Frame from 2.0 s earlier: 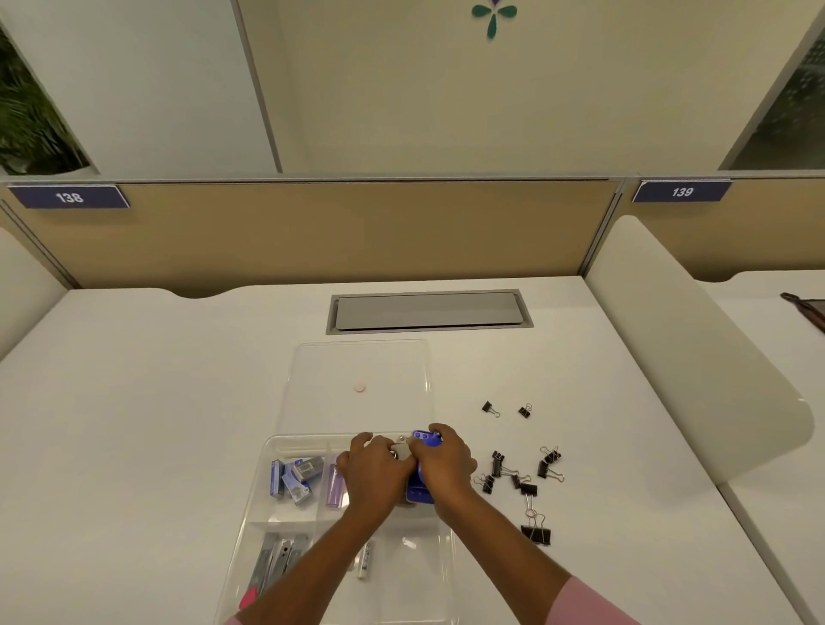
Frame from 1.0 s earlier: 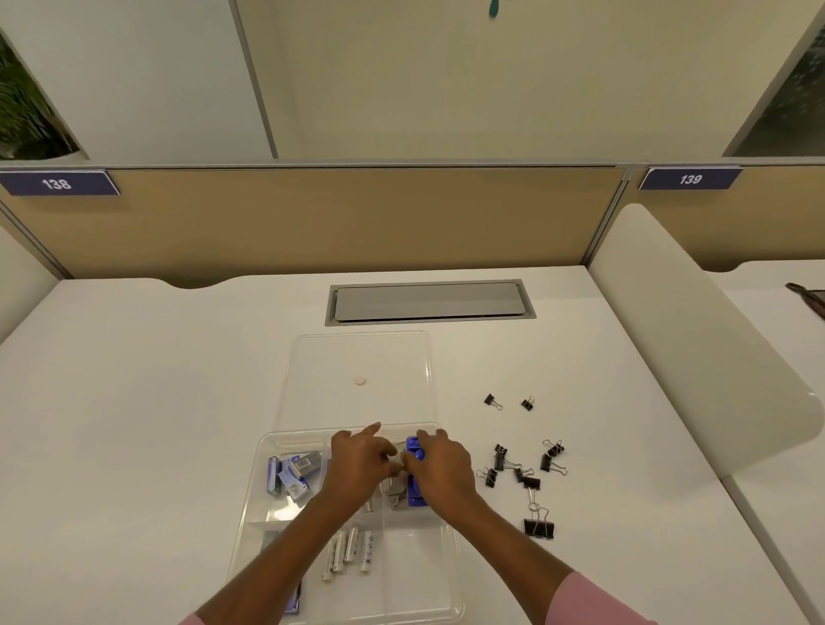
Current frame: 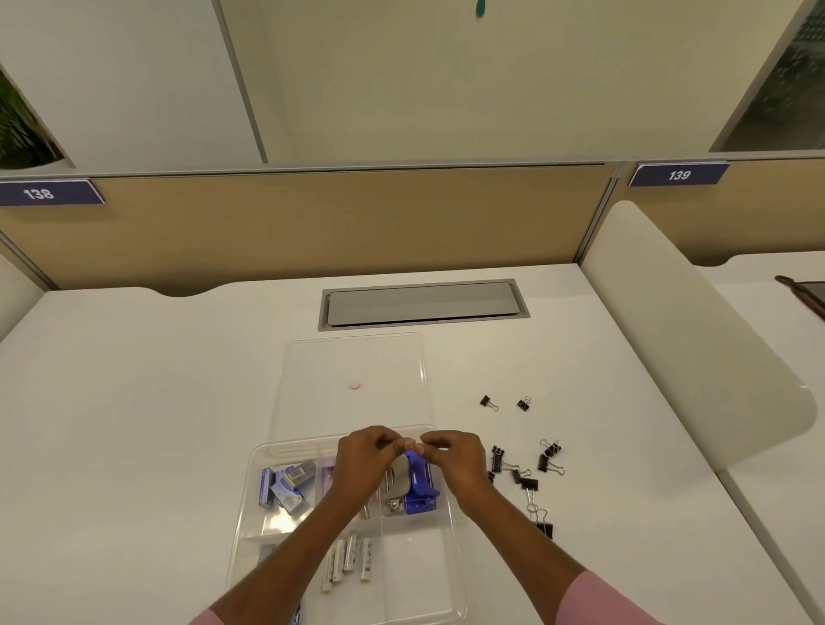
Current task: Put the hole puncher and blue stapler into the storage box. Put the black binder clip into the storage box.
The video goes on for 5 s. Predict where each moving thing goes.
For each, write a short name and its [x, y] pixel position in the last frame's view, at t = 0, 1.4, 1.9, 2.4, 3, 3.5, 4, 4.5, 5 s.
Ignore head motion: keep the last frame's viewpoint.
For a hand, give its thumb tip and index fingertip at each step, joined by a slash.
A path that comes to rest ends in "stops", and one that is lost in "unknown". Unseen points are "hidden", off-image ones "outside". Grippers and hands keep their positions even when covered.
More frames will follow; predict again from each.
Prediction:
larger bunch of black binder clips: [540, 488] [541, 510] [563, 486] [563, 460] [551, 457] [560, 459] [551, 468] [543, 469] [536, 465]
smaller bunch of black binder clips: [495, 465] [495, 465] [495, 465] [494, 470] [493, 468] [494, 468] [496, 476] stops
left hand: [411, 439]/[405, 443] [448, 457]/[454, 462] [470, 453]/[479, 461] [511, 437]/[479, 447] [512, 455]/[482, 448] [498, 445]/[484, 443] [500, 458]/[487, 456] [485, 466]/[485, 464] [489, 465]/[484, 462]
right hand: [414, 449]/[421, 440] [527, 527]/[534, 510] [554, 485]/[577, 485] [564, 448]/[569, 441] [548, 445]/[553, 444] [557, 451]/[561, 440] [547, 466]/[547, 447] [531, 468]/[538, 458] [535, 464]/[536, 463]

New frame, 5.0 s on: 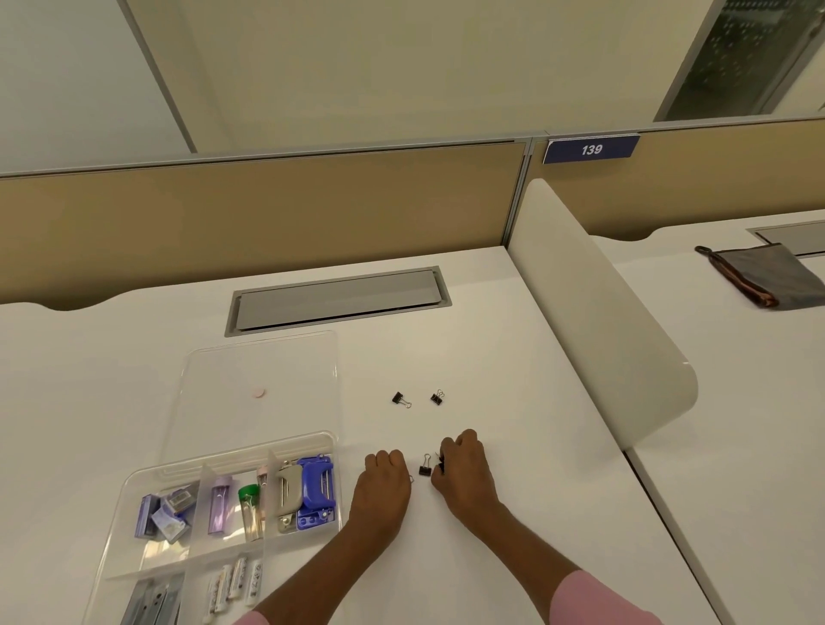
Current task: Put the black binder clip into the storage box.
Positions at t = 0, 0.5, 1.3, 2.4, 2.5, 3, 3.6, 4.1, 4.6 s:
larger bunch of black binder clips: [442, 463] [450, 449] [441, 463] [445, 480] [445, 481] [421, 488] [343, 542] [339, 526] [332, 574]
smaller bunch of black binder clips: [405, 481] [399, 497] [403, 490] hidden hidden [366, 497] [300, 560] [293, 552] [310, 557]
left hand: [393, 467]/[392, 463] [384, 448]/[390, 454] [423, 497]/[382, 476] [405, 497]/[398, 479] [406, 497]/[397, 480] [366, 489]/[365, 492] [277, 563]/[297, 552] [277, 582]/[289, 555] [272, 583]/[305, 548]
right hand: [442, 461]/[445, 459] [443, 460]/[443, 460] [426, 449]/[429, 453] [432, 466]/[433, 470] [433, 467]/[434, 470] [400, 481]/[402, 483] [302, 554]/[299, 551] [293, 558]/[288, 559] [300, 553]/[294, 551]

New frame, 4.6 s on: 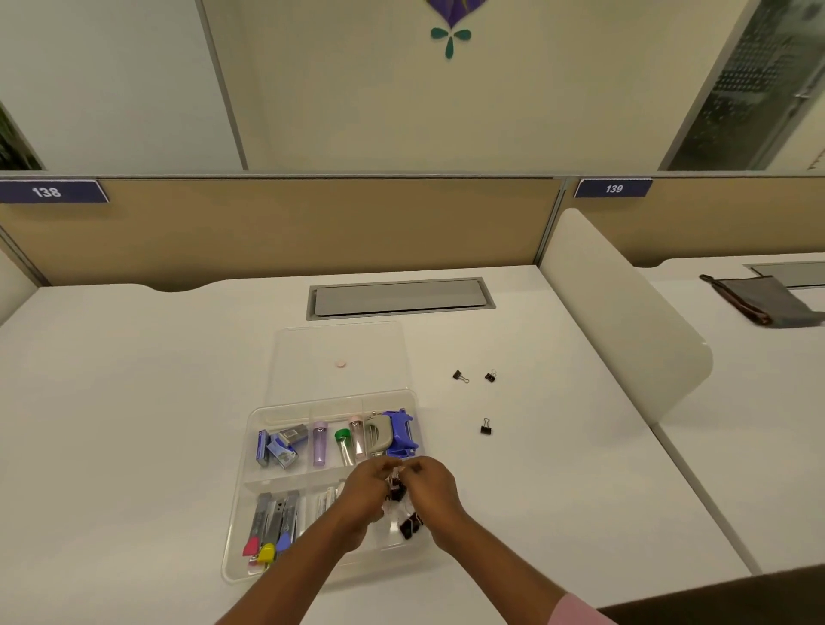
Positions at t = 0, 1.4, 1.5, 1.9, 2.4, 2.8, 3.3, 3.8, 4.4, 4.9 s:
small black binder clip: [486, 429] [488, 424] [487, 425] [485, 426] [490, 412] [479, 413] [463, 414] [445, 415] [415, 472] [399, 481]
small black binder clip: [458, 375] [457, 379] [456, 378] [460, 387] [462, 383] [468, 377] [452, 376] [401, 433] [387, 483] [381, 473]
small black binder clip: [490, 378] [490, 378] [490, 378] [490, 378] [490, 378] [491, 377] [491, 374] [439, 418] [408, 476] [396, 478]
left hand: [384, 487]/[409, 463] [466, 384]/[464, 375] [465, 379]/[459, 368] [457, 375]/[457, 374] [450, 375]/[457, 372] [462, 369]/[467, 374] [458, 375]/[462, 369] [406, 434]/[408, 433] [383, 489]/[384, 499] [380, 472]/[383, 476]
right hand: [404, 468]/[396, 469] [478, 422]/[490, 411] [477, 425]/[487, 411] [482, 426]/[484, 427] [492, 410]/[491, 411] [502, 373]/[504, 370] [486, 373]/[490, 379] [436, 428]/[435, 413] [410, 490]/[406, 476] [400, 487]/[392, 455]

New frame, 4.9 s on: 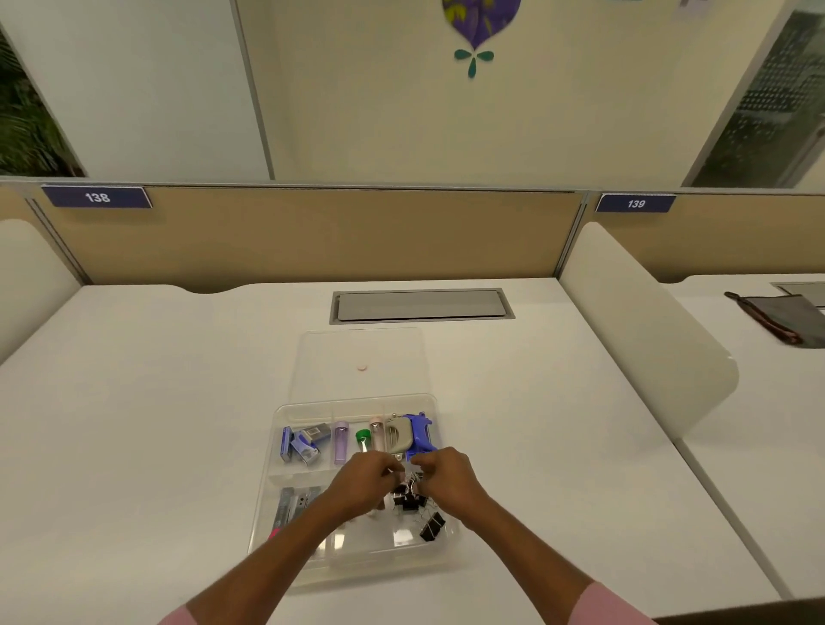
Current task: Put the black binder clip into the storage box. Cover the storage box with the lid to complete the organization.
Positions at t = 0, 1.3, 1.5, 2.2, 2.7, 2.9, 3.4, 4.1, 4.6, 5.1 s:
clear plastic lid: [362, 367] [363, 368] [362, 369] [367, 366] [398, 364] [398, 365] [377, 340] [351, 399] [364, 454] [364, 468]
left hand: [400, 472]/[403, 476] [320, 365]/[298, 369] [327, 364]/[293, 374] [314, 350]/[289, 358] [322, 376]/[315, 376] [337, 369]/[328, 371] [310, 328]/[313, 350] [271, 374]/[268, 388] [304, 439]/[282, 417] [305, 453]/[272, 425]
right hand: [419, 488]/[411, 456] [404, 362]/[417, 364] [396, 363]/[413, 364] [404, 343]/[431, 351] [424, 371]/[443, 369] [432, 370]/[453, 371] [444, 322]/[445, 343] [415, 391]/[412, 371] [418, 433]/[421, 397] [419, 437]/[424, 403]

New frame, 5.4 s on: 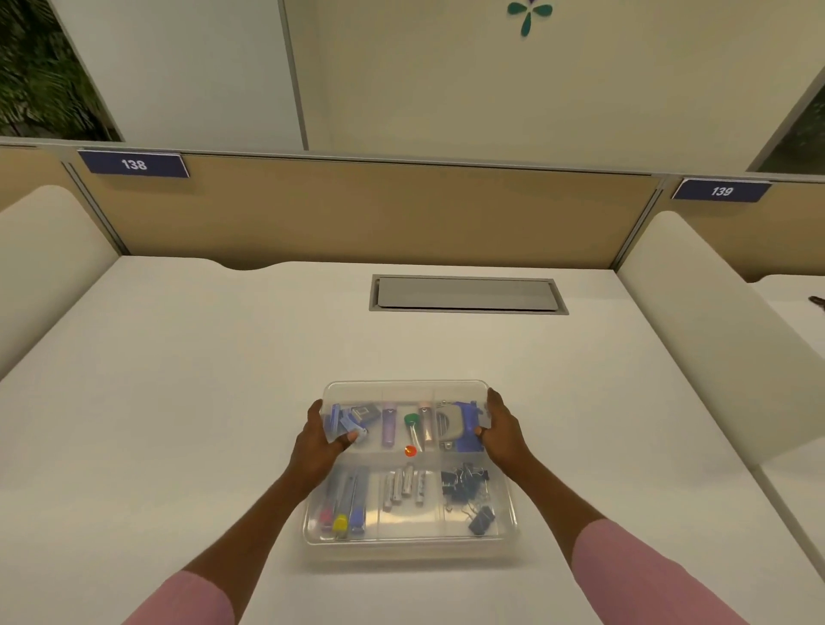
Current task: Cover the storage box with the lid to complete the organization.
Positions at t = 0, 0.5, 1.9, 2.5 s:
left hand: [358, 432]/[330, 402] [356, 424]/[335, 391] [383, 400]/[362, 366] [369, 484]/[333, 439]
right hand: [474, 426]/[486, 392] [477, 424]/[487, 392] [433, 399]/[450, 373] [443, 481]/[468, 440]

